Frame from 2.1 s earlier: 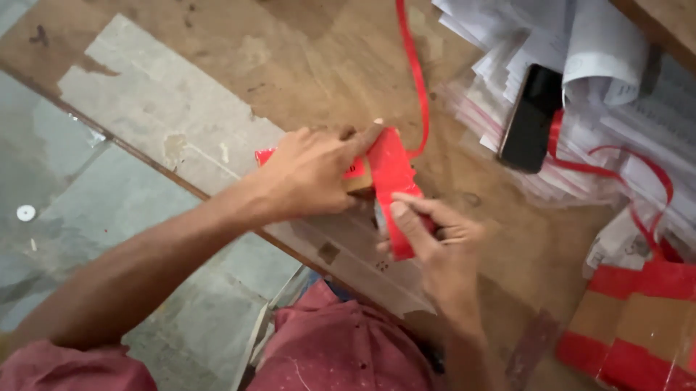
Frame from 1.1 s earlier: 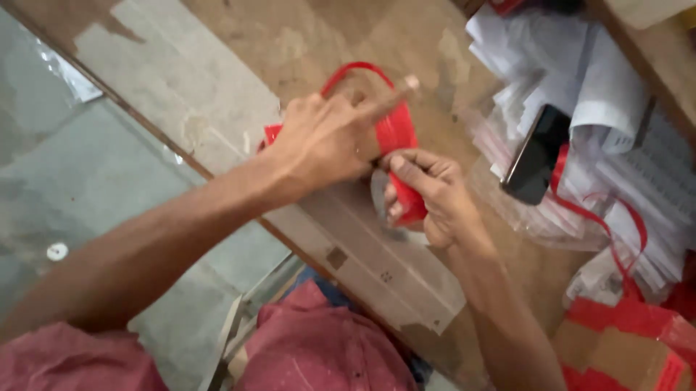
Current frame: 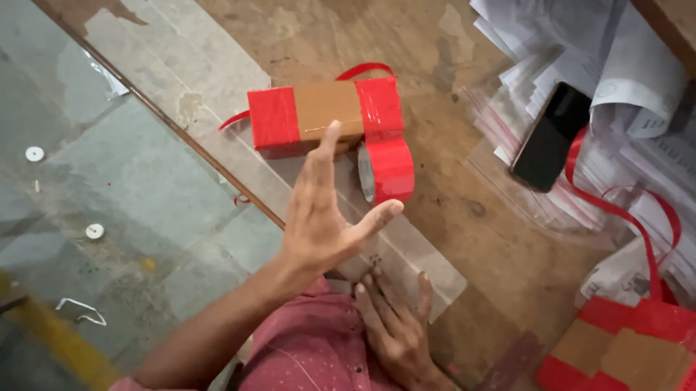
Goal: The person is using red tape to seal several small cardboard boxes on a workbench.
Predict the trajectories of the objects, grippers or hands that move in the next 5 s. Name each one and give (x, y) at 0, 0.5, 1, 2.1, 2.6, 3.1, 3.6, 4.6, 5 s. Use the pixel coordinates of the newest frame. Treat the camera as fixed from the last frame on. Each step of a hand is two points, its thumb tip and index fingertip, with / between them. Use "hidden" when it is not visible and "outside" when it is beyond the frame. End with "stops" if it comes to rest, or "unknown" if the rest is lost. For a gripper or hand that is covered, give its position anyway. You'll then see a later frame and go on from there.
small cardboard box with red tape: (325, 114) (325, 114) (325, 114) (323, 87) (330, 84) (329, 82) (332, 83) (342, 89) (342, 89)
red tape roll: (386, 172) (386, 172) (354, 165) (334, 176) (338, 177) (336, 180) (332, 184) (293, 211) (306, 225)
metal cutter blade: (436, 182) (459, 152) (352, 59) (368, 124) (367, 127) (363, 126) (366, 135) (393, 193) (405, 183)
left hand: (398, 207)/(334, 122) (399, 181)/(315, 120) (389, 153)/(326, 129) (353, 139)/(359, 91) (354, 138)/(361, 93) (351, 140)/(363, 92) (350, 141)/(364, 94) (320, 179)/(321, 111) (326, 189)/(327, 124)
right hand: (364, 306)/(363, 284) (477, 157)/(478, 148) (373, 62)/(376, 56) (398, 142)/(382, 118) (397, 145)/(381, 124) (384, 146)/(374, 129) (396, 159)/(380, 140) (405, 195)/(401, 184) (383, 152)/(422, 82)

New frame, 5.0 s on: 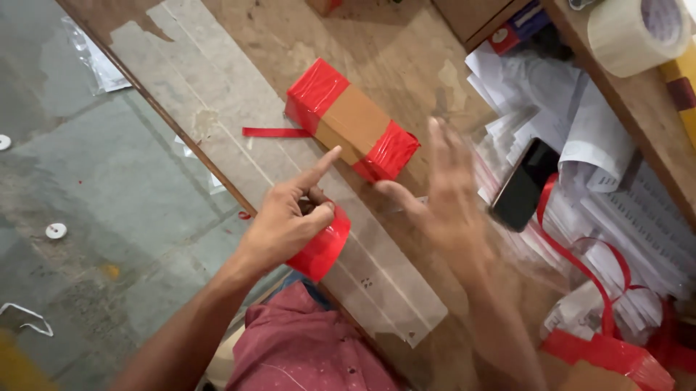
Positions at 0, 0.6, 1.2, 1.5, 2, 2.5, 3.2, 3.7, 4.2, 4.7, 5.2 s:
small cardboard box with red tape: (351, 122) (391, 26) outside outside outside outside outside outside outside stops
red tape roll: (319, 243) (303, 261) (295, 258) (295, 256) (300, 254) (308, 251) (304, 272) (306, 266) (305, 269) (307, 277) (314, 298)
metal cutter blade: (392, 210) (405, 197) stops
left hand: (326, 211)/(334, 152) (309, 227)/(315, 174) (297, 227)/(305, 176) (297, 227)/(306, 177) (304, 229)/(315, 182) (309, 236)/(314, 193) (306, 240)/(316, 190) (308, 241)/(314, 195) (311, 244)/(323, 198) (313, 251)/(329, 204) (323, 266)/(341, 221)
right hand: (385, 183)/(426, 128) (414, 94)/(421, 27) (346, 48)/outside (317, 11)/outside outside outside (261, 26)/outside (264, 10)/outside (336, 11)/outside (339, 20)/outside (337, 25)/outside

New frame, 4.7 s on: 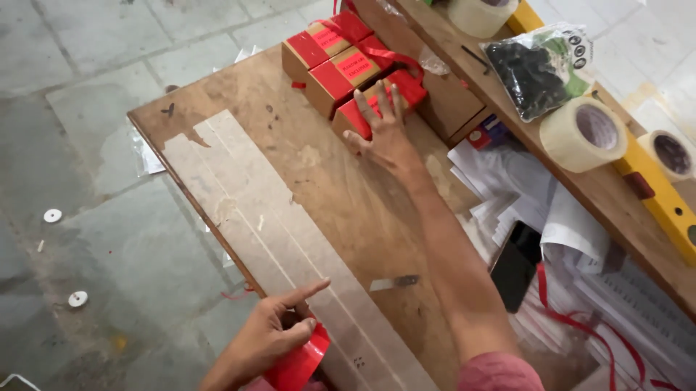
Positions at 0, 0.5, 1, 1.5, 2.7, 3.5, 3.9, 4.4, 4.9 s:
small cardboard box with red tape: (377, 108) (377, 111) (394, 189) (394, 189) (394, 189) (394, 189) (394, 189) hidden hidden
red tape roll: (297, 354) (301, 380) (309, 381) outside outside outside stops
small cardboard box with red tape: hidden hidden hidden outside outside outside outside (308, 280) (316, 272)
left hand: (306, 328)/(325, 284) (313, 344)/(334, 301) (321, 342)/(333, 305) (437, 379)/(442, 315) outside/(305, 372) unknown
right hand: (345, 136)/(357, 92) (344, 139)/(356, 95) (359, 133)/(405, 93) outside/(448, 368) (328, 379)/(378, 360) outside outside (399, 315)/(413, 289) outside/(416, 360)

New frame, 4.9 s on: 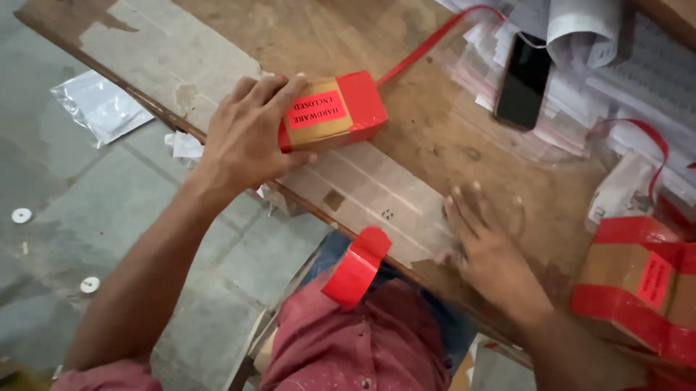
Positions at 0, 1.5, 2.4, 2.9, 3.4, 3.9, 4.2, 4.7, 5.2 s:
metal cutter blade: hidden (468, 205) (470, 194) (408, 176) (397, 176) (394, 177) (390, 176) stops
small cardboard box with red tape: (321, 112) (344, 163) (356, 143) (343, 140) (343, 141) (340, 142) stops
left hand: (315, 161)/(301, 74) (336, 207)/(350, 200) (354, 181)/(380, 167) (347, 189)/(364, 178) stops
right hand: (443, 254)/(449, 201) (481, 219)/(488, 199) (474, 204)/(478, 191) (429, 186)/(420, 171) (418, 181)/(409, 169) (418, 178)/(406, 170) (422, 178)/(402, 170) (415, 180)/(396, 171) (423, 191)/(399, 176)

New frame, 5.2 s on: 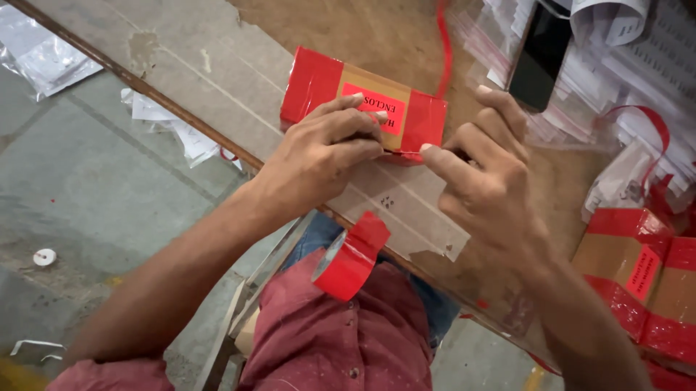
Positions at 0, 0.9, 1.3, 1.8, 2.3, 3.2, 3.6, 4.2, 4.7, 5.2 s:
metal cutter blade: (407, 153) (433, 160) (438, 152) (461, 152) (443, 154) (417, 159) hidden hidden hidden hidden
small cardboard box with red tape: (364, 105) (378, 117) (396, 127) (393, 126) (392, 127) (392, 127) (390, 129) (383, 130) stops
left hand: (358, 158)/(379, 147) (331, 153)/(340, 48) (353, 167)/(350, 66) (354, 172)/(348, 73) (356, 173)/(345, 74) (358, 175)/(346, 76) (366, 174)/(344, 80) stops
right hand: (446, 167)/(424, 150) (466, 173)/(445, 160) (465, 154)/(454, 149) (472, 163)/(471, 136) (472, 144)/(465, 130) (435, 154)/(433, 146) (390, 169)/(384, 160) (379, 172)/(379, 165) (394, 161)/(400, 172) (399, 164)/(391, 167)

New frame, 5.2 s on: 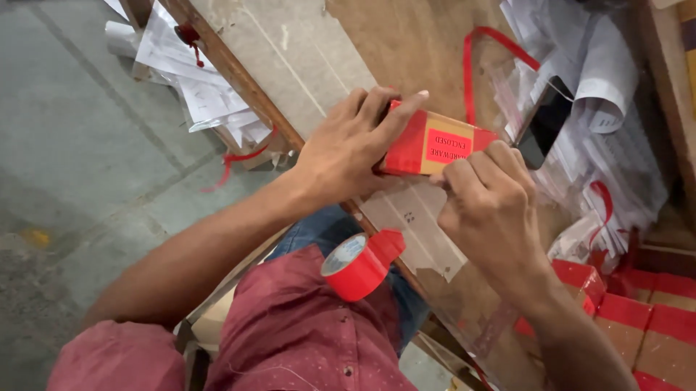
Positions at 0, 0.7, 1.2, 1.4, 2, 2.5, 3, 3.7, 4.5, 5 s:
metal cutter blade: hidden hidden hidden hidden (491, 236) (497, 215) stops
small cardboard box with red tape: (440, 146) (437, 151) (435, 149) (440, 150) (446, 152) (458, 142) (440, 140) (450, 133) (445, 123) (448, 153)
left hand: (408, 184)/(420, 91) (409, 184)/(418, 91) (407, 182)/(415, 88) (393, 174)/(414, 86) (398, 190)/(429, 92) (417, 191)/(455, 168) (416, 193)/(437, 171) (417, 182)/(455, 168) (403, 176)/(443, 151) (412, 201)/(435, 182)
right hand: (451, 181)/(448, 183) (437, 185)/(437, 189) (415, 182)/(420, 186) (399, 181)/(404, 183) (494, 225)/(488, 227) (485, 169)/(490, 127) (455, 180)/(455, 116) (455, 154)/(460, 135) (465, 168)/(474, 125) (470, 167)/(467, 128)

